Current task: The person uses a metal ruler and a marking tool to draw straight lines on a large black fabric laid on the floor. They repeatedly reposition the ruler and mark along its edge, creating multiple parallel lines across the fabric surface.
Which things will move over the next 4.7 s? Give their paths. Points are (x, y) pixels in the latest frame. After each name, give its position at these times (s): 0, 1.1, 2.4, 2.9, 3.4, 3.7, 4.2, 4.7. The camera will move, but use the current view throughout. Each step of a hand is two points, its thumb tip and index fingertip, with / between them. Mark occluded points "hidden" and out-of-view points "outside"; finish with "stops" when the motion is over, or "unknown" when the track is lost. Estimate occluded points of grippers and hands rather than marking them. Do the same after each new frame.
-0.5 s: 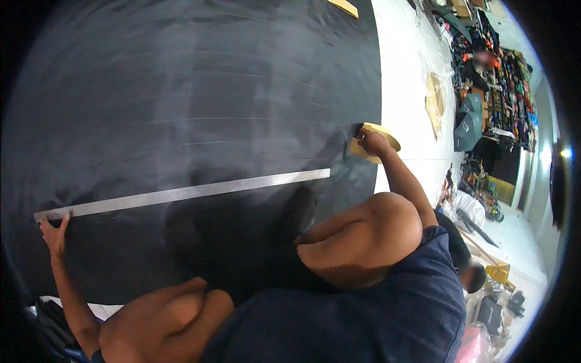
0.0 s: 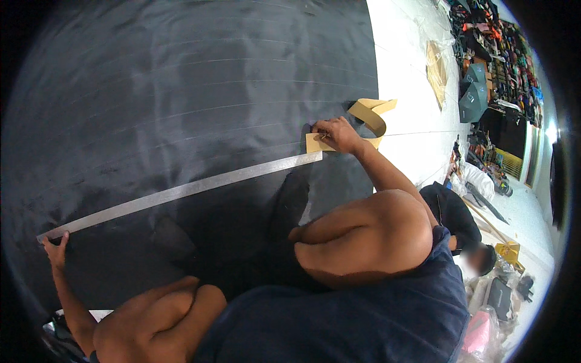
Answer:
long metal ruler: (180, 191) (180, 190) (179, 195) (159, 198) (119, 204) (101, 213) (95, 215) (95, 214)
wide tan paper pattern strip: (374, 123) (375, 124) (377, 128) (376, 115) (170, 134) (96, 178) (95, 195) (96, 180)
thin gold marking pen: (322, 135) (323, 140) (322, 145) (327, 133) (86, 146) (47, 191) (49, 205) (45, 195)
right hand: (319, 139)/(317, 132) (319, 141)/(318, 137) (321, 146)/(318, 141) (321, 135)/(322, 129) (86, 156)/(82, 147) (48, 195)/(46, 190) (50, 208)/(49, 201) (46, 196)/(43, 190)

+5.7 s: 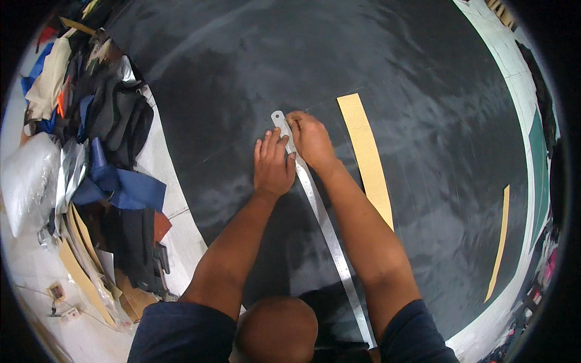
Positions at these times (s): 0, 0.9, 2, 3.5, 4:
long metal ruler: (321, 216) (321, 228) (340, 285) (345, 295) (357, 320)
thin gold marking pen: (290, 120) hidden (373, 355) (357, 353) (369, 362)
left hand: (292, 154)/(286, 137) (285, 151)/(280, 133) (261, 112)/(257, 98) (298, 182)/(293, 153) (323, 260)/(326, 244)
right hand: (292, 120)/(291, 117) (317, 199)/(314, 190) (373, 355)/(372, 352) (355, 346)/(357, 349) (374, 357)/(376, 362)

